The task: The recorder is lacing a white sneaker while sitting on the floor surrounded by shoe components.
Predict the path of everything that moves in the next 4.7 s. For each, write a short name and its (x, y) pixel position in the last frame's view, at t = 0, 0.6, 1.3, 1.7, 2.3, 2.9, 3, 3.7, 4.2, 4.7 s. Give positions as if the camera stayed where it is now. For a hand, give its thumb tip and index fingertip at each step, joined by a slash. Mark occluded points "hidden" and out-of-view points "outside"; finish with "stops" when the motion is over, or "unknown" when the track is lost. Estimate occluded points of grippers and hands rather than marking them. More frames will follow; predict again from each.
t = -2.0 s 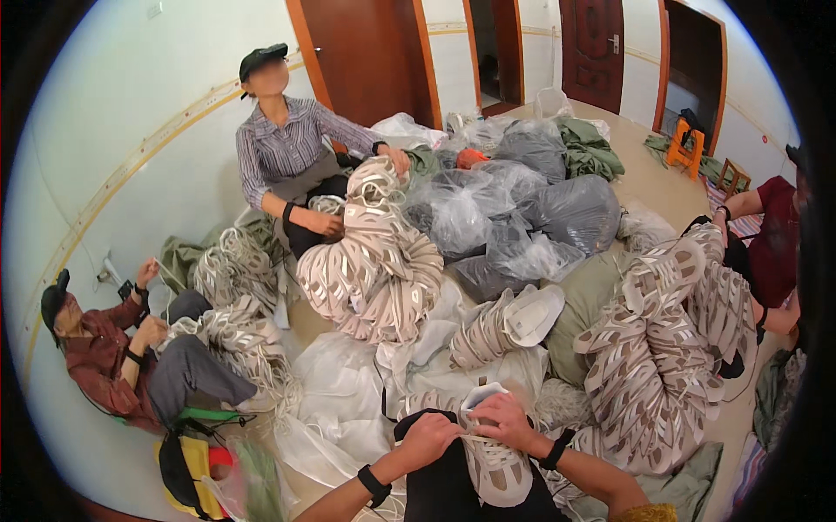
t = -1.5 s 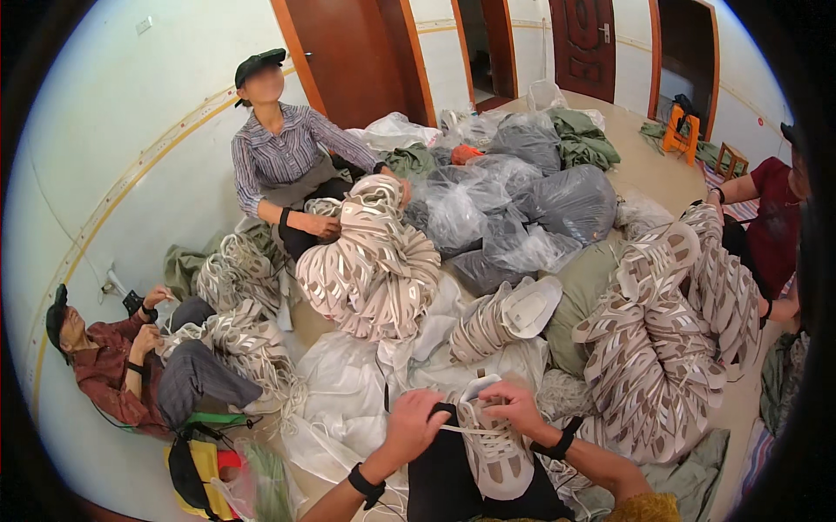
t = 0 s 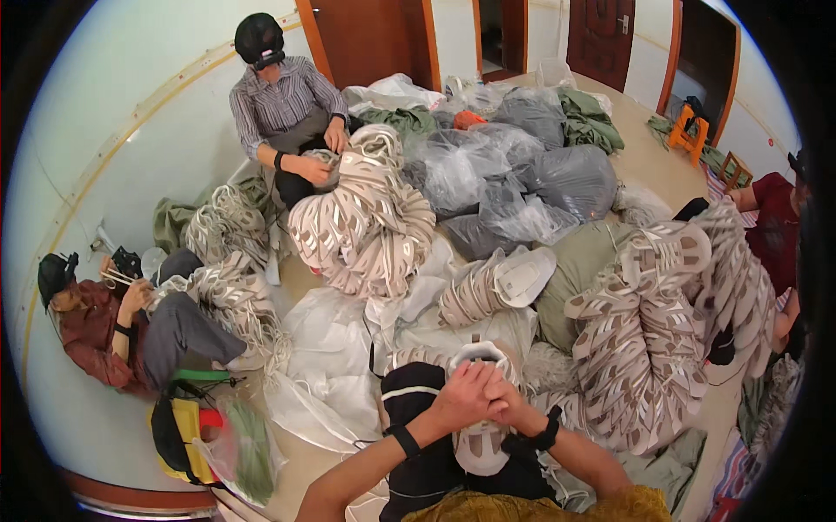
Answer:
left hand: (501, 403)/(500, 375) (497, 415)/(497, 386) (434, 394)/(435, 376) (436, 398)/(441, 391) (394, 402)/(398, 396) (360, 405)/(362, 402) (352, 406)/(353, 402) (327, 401)/(327, 396) (314, 376)/(323, 368) (197, 367)/(201, 362)
right hand: (486, 402)/(475, 388) (480, 403)/(464, 389) (532, 391)/(525, 372) (518, 384)/(511, 368) (543, 369)/(543, 366) (574, 350)/(566, 334) (591, 347)/(582, 329) (702, 317)/(694, 303) (722, 310)/(715, 297) (738, 307)/(733, 299)

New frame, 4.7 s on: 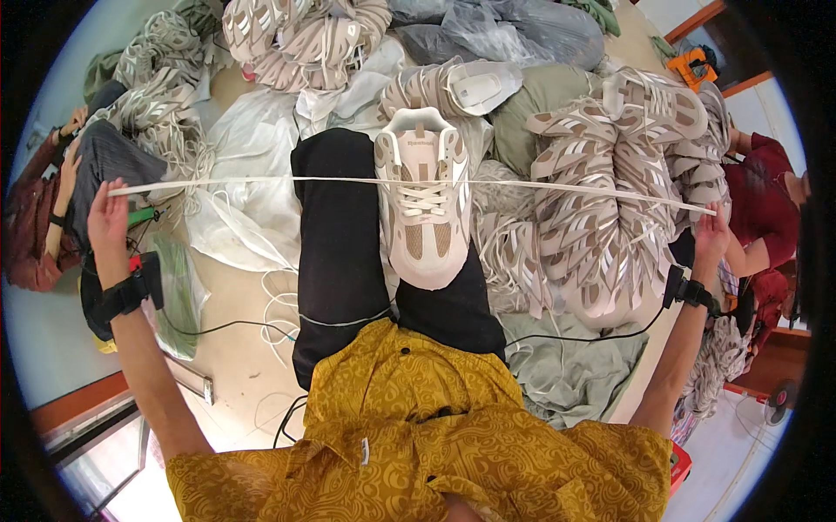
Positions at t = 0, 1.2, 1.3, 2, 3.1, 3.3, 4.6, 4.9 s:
left hand: (103, 187)/(109, 182) (77, 211)/(82, 215) (80, 208)/(85, 211) (338, 144)/(345, 141) (389, 188)/(399, 176) (388, 187)/(396, 180) (414, 177)/(411, 170) (422, 173)/(420, 173)
right hand: (721, 211)/(716, 200) (696, 180)/(701, 177) (690, 172)/(695, 168) (438, 169)/(428, 149) (469, 165)/(459, 153) (471, 176)/(461, 167) (459, 187)/(453, 177) (455, 183)/(456, 183)

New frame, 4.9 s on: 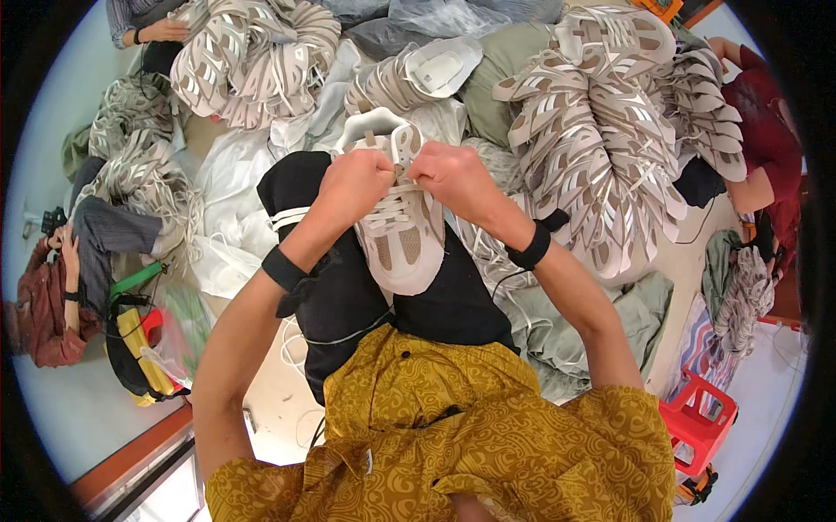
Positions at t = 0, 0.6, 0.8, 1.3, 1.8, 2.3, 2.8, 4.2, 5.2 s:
left hand: (385, 175)/(385, 175) (395, 170)/(400, 177) (401, 176)/(410, 179) (393, 180)/(395, 183) (395, 184)/(394, 188) (339, 165)/(339, 163) (356, 202)/(370, 189) (271, 146)/(274, 140) (329, 123)/(332, 119)
right hand: (419, 177)/(419, 177) (422, 180)/(419, 178) (428, 183)/(426, 177) (423, 181)/(419, 170) (425, 176)/(404, 156) (419, 177)/(402, 156) (375, 182)/(349, 169) (366, 142)/(363, 141) (348, 136)/(343, 148)

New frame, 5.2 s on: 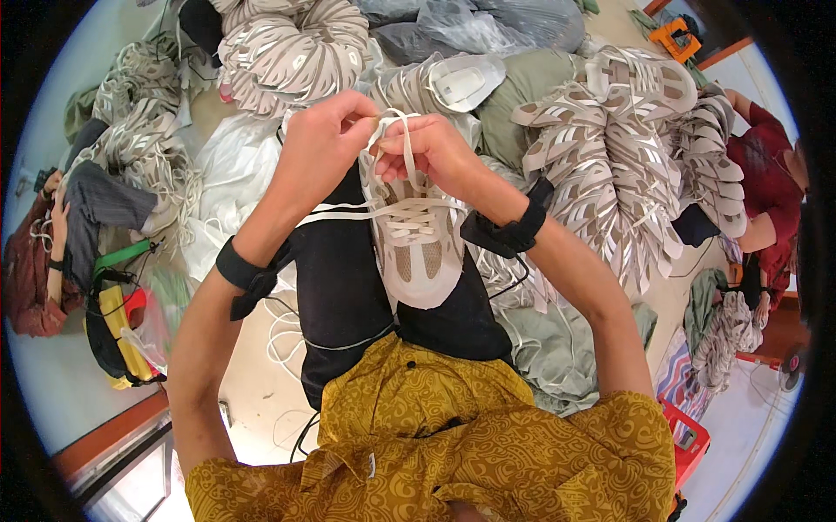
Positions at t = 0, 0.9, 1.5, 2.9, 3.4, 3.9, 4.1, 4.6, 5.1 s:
white and beige sneaker upper: (414, 219) (414, 219) (414, 219) (414, 219) (412, 190) (358, 138) (353, 155) (339, 162) (341, 168)
white flat shoelace: (409, 210) (409, 212) (391, 205) (402, 199) (401, 163) (362, 90) (340, 133) (348, 145) (354, 151)
left hand: (367, 124)/(370, 120) (356, 200)/(368, 182) (443, 238)/(446, 227) (210, 192)/(214, 182) (375, 237)/(400, 241) (365, 114)/(390, 114) (365, 133)/(379, 134) (330, 164)/(341, 167) (336, 174)/(347, 176)
right hand: (384, 140)/(375, 152) (432, 123)/(426, 133) (428, 126)/(422, 138) (552, 146)/(546, 136) (465, 162)/(451, 151) (514, 113)/(503, 95) (522, 135)/(507, 118) (498, 198)/(491, 183) (475, 223)/(479, 220)

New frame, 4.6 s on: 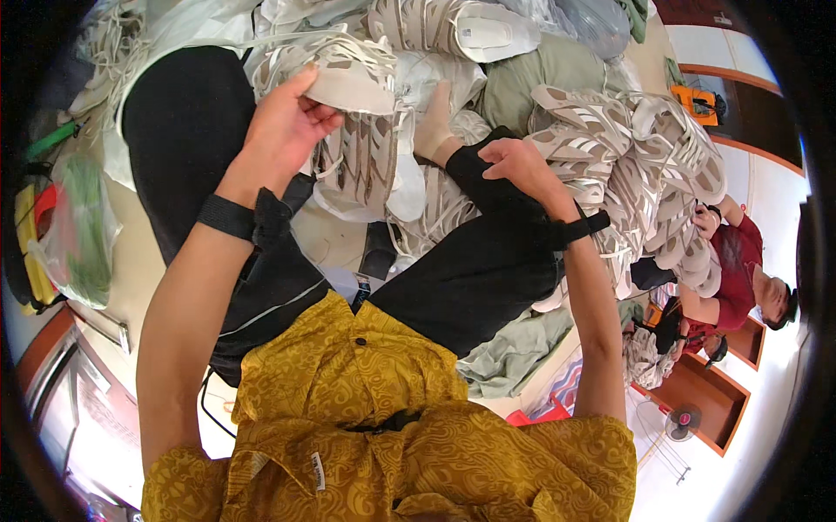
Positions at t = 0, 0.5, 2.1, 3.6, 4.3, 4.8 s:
white and beige sneaker upper: (333, 68) (331, 77) (352, 85) (337, 89) (375, 106) (381, 99)
white flat shoelace: (342, 50) (346, 59) (357, 74) (359, 68) (361, 109) (400, 82)
left hand: (314, 66)/(324, 74) (315, 81)/(327, 87) (309, 94)/(325, 100) (323, 86)/(334, 95) (332, 118)/(318, 112) (312, 51)/(337, 57)
right hand: (488, 173)/(486, 153) (440, 182)/(445, 180) (427, 175)/(429, 175) (417, 170)/(418, 169) (354, 241)/(338, 203) (562, 228)/(570, 179)

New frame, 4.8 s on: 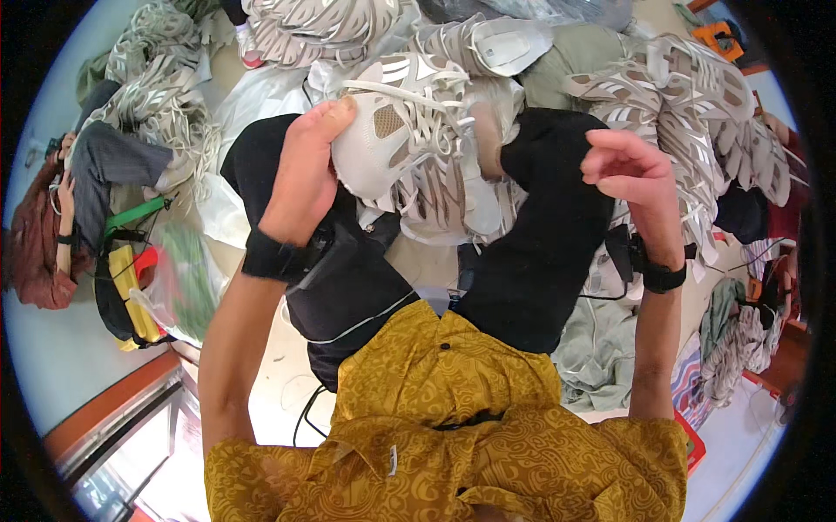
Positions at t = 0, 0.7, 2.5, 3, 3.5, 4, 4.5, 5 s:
white and beige sneaker upper: (402, 120) (426, 96) (420, 127) (419, 124) (411, 126) (411, 118) (405, 120) (410, 127)
white flat shoelace: (428, 108) (462, 67) (426, 93) (422, 94) (411, 99) (413, 98) hidden hidden
left hand: (348, 102)/(370, 102) (401, 45)/(422, 56) (403, 132)/(401, 142) (409, 131)/(402, 140) (414, 130)/(405, 141) (426, 137)/(406, 149) (434, 145)/(407, 150) (476, 207)/(479, 210)
right hand: (596, 183)/(584, 136) (375, 303)/(338, 256) (426, 272)/(411, 224) (452, 204)/(441, 186) (369, 278)/(327, 241) (384, 281)/(355, 263) (394, 297)/(383, 298) (415, 326)/(384, 321)

